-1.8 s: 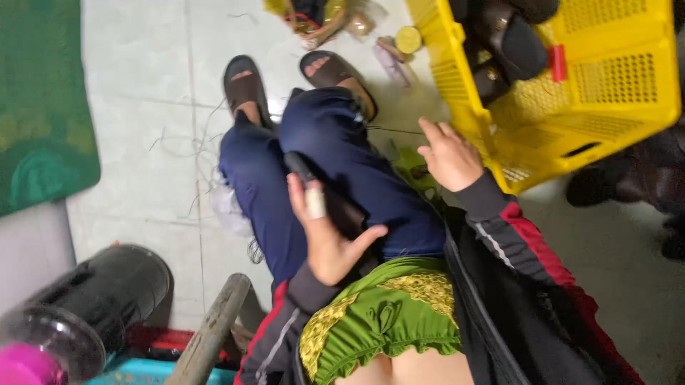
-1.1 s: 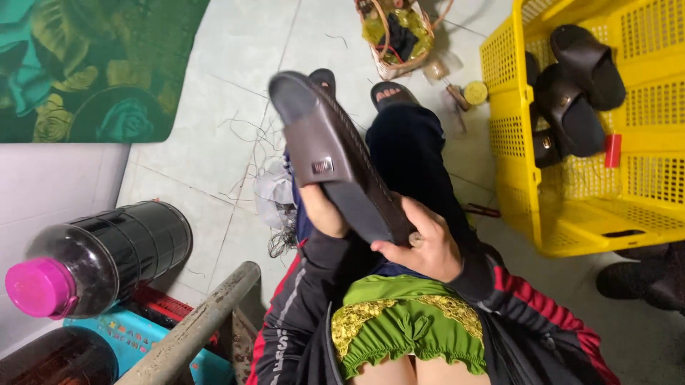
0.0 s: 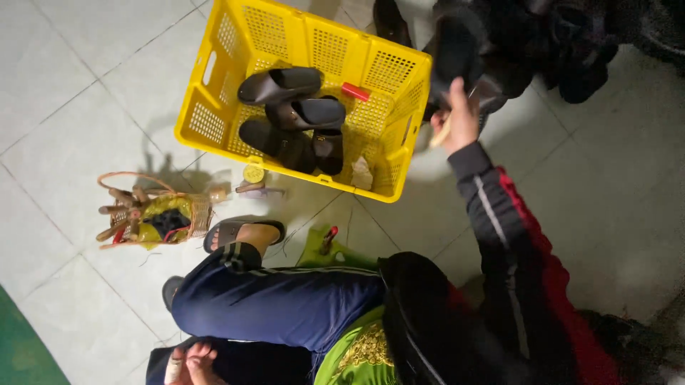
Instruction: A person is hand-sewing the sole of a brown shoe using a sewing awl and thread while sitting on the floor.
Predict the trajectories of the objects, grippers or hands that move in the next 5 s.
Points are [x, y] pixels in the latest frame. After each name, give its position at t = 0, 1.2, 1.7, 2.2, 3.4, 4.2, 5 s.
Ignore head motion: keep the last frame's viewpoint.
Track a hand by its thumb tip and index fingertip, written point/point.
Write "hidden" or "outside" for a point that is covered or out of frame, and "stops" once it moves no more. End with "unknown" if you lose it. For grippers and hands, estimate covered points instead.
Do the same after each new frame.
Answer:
brown slide sandal: [280, 84] [280, 84] [292, 43] [234, 98] [213, 382] [236, 368] [252, 330]
wooden-handled sewing awl: [440, 134] [349, 87] [363, 95] [341, 135] [312, 298] [332, 312] [328, 315]
left hand: [188, 361]/[176, 349] [176, 340]/[145, 337] [142, 357]/[124, 351] [202, 316]/[164, 309] [316, 327]/[261, 338] [337, 328]/[276, 334] [335, 333]/[276, 333]
right hand: [462, 83]/[454, 95] [347, 92]/[346, 80] [355, 75]/[354, 70] [332, 122]/[334, 113] [316, 306]/[281, 293] [338, 316]/[313, 327] [326, 327]/[309, 330]

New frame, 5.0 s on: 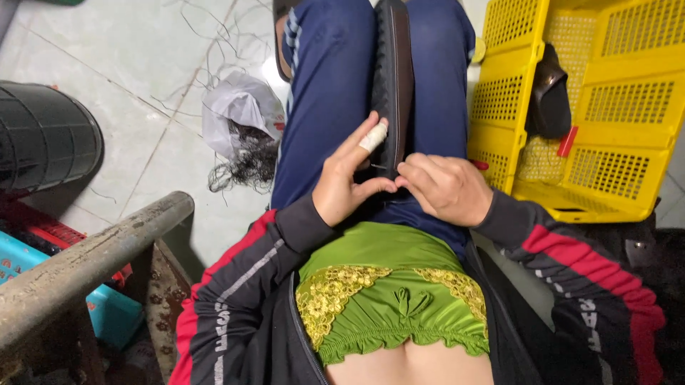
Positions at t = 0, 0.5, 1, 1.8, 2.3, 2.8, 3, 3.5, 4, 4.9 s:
wooden-handled sewing awl: [440, 176] [437, 174] [437, 174] [437, 174] [418, 180] [429, 188] [429, 188] [429, 188] [413, 182] [432, 174]
thin sewing thread: hidden [404, 193] [444, 213] [354, 160] [260, 168] hidden hidden hidden [372, 171] hidden
left hand: [401, 190]/[387, 123] [380, 202]/[380, 200] [417, 227]/[434, 209] [164, 82]/[97, 56] [259, 179]/[256, 154] [114, 113]/[95, 79] [209, 127]/[190, 73] [222, 200]/[247, 180] [370, 179]/[367, 158] [382, 172]/[381, 138]
right hand: [403, 179]/[394, 161] [471, 189]/[468, 186] [457, 214]/[454, 214] [574, 210]/[575, 198] [444, 193]/[426, 175] [508, 129]/[503, 123] [463, 145]/[450, 134] [437, 155]/[432, 142] [410, 182]/[404, 163] [545, 185]/[540, 163]

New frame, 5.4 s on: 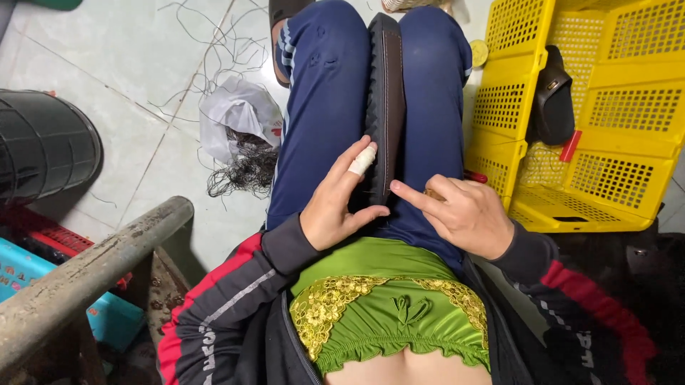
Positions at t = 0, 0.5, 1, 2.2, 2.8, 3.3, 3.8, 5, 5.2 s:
brown slide sandal: [384, 110] [381, 113] [375, 116] [373, 131] [374, 130] [384, 119] [380, 113] [387, 125] [387, 125]
wooden-handled sewing awl: [433, 194] [431, 193] [425, 201] hidden hidden [442, 225] [604, 256] [429, 239] [435, 237]
thin sewing thread: hidden hidden hidden hidden hidden [310, 205] [436, 196] hidden hidden
left hand: [390, 209]/[375, 144] [378, 210]/[372, 153] [384, 211]/[372, 155] [370, 207]/[363, 183] [388, 218]/[400, 209] [402, 231]/[395, 233] [399, 165]/[396, 106] [336, 176]/[365, 194] [354, 147]/[380, 163]
right hand: [424, 200]/[393, 182] [422, 202]/[389, 188] [418, 206]/[384, 188] [392, 210]/[389, 197] [436, 235]/[409, 213] [411, 226]/[407, 217] [571, 254]/[555, 239] [412, 237]/[400, 235] [412, 235]/[401, 236]

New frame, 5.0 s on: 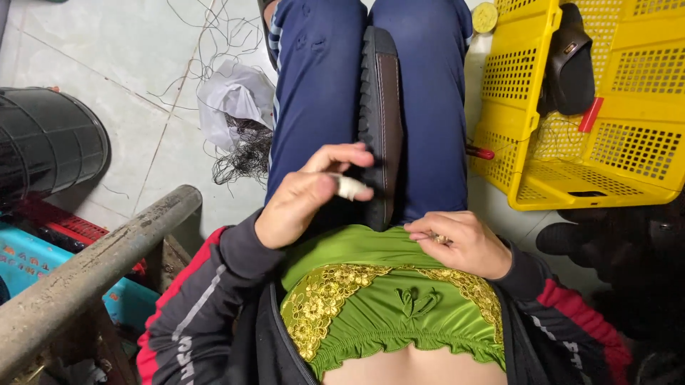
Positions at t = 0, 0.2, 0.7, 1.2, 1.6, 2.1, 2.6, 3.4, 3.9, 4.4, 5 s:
wooden-handled sewing awl: [439, 238] [445, 239] [448, 224] [445, 224] [443, 223] [449, 222] [421, 220] [435, 199] [438, 217] hidden hidden
thin sewing thread: hidden hidden [406, 217] [398, 213] [393, 210] [313, 178] [347, 190] [377, 200] [393, 205] [437, 189] [327, 189]
left hand: [334, 179]/[367, 196] [353, 146]/[383, 162] [299, 109]/[310, 155] [393, 222]/[406, 167] [395, 221]/[398, 162] [280, 165]/[291, 154] [357, 215]/[355, 169] [393, 226]/[392, 168] [392, 228]/[391, 169] [384, 229]/[375, 170] [244, 169]/[243, 150]
right hand: [421, 235]/[408, 234] [420, 234]/[408, 236] [427, 223]/[415, 209] [429, 229]/[416, 220] [429, 219]/[416, 210] [439, 221]/[438, 204] [412, 225]/[403, 199] [396, 205]/[417, 160] [416, 221]/[404, 203] [684, 196]/[664, 177] [471, 220]/[459, 203]

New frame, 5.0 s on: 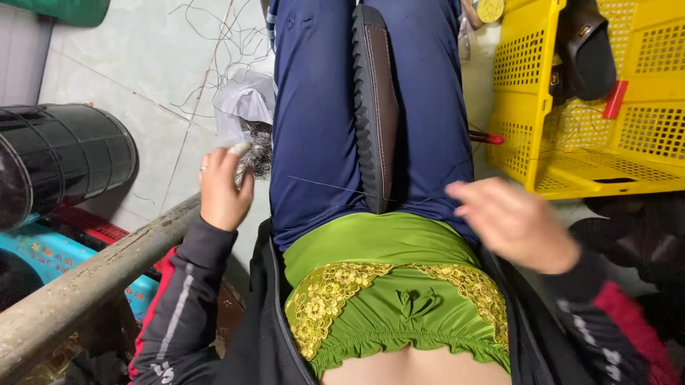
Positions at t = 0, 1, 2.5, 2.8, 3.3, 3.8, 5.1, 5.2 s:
brown slide sandal: [376, 107] [376, 107] [372, 107] [368, 111] [350, 120] [332, 130] [375, 120] [371, 121]
wooden-handled sewing awl: hidden hidden [428, 202] [419, 209] [404, 209] [387, 208] hidden hidden
thin sewing thread: [332, 185] [330, 180] [299, 173] [299, 173] [299, 173] hidden [410, 203] [410, 203]
left hand: [252, 167]/[251, 149] [176, 132]/[155, 105] [382, 207]/[366, 152] [382, 210]/[365, 156] [372, 219]/[355, 162] [357, 258]/[352, 202] [371, 213]/[367, 194] [369, 214]/[365, 190]
right hand: [470, 203]/[456, 186] [420, 203]/[400, 181] [433, 201]/[389, 185] [424, 205]/[383, 191] [401, 212]/[394, 193] [385, 240]/[376, 234] [630, 166]/[617, 152] [617, 175]/[598, 158]

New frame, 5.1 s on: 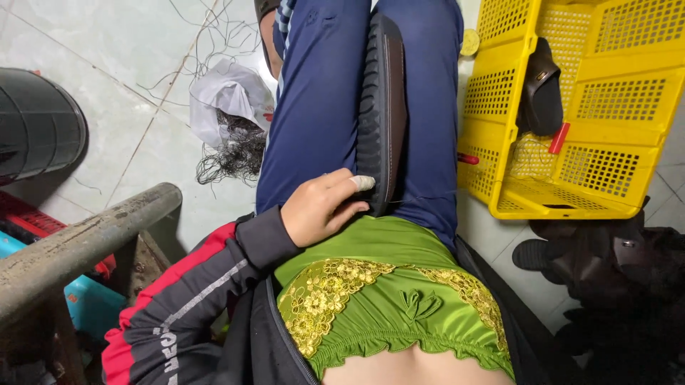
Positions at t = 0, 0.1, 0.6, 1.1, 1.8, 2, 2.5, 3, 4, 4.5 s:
brown slide sandal: [382, 113] [379, 114] [383, 110] [380, 110] [381, 109] [380, 109] [387, 104] [401, 96] [384, 94] [374, 100]
wooden-handled sewing awl: hidden hidden [428, 197] hidden hidden hidden [449, 207] [435, 213] [433, 192] [419, 208]
thin sewing thread: [394, 202] [393, 203] hidden hidden hidden hidden hidden [320, 177] [385, 191] [378, 199]
left hand: [370, 205]/[367, 186] [368, 205]/[366, 181] [372, 194]/[370, 160] [387, 208]/[380, 155] [368, 200]/[362, 175] [376, 210]/[375, 177] [402, 214]/[399, 211] [408, 229]/[400, 227] [385, 201]/[376, 129] [367, 205]/[347, 175]
right hand: [585, 185]/[576, 172] [574, 191]/[560, 176] [417, 206]/[396, 189] [397, 204]/[389, 189] [395, 204]/[396, 189] [416, 208]/[398, 190] [419, 224]/[414, 186] [412, 218]/[409, 205] [413, 200]/[406, 173] [396, 214]/[388, 206]

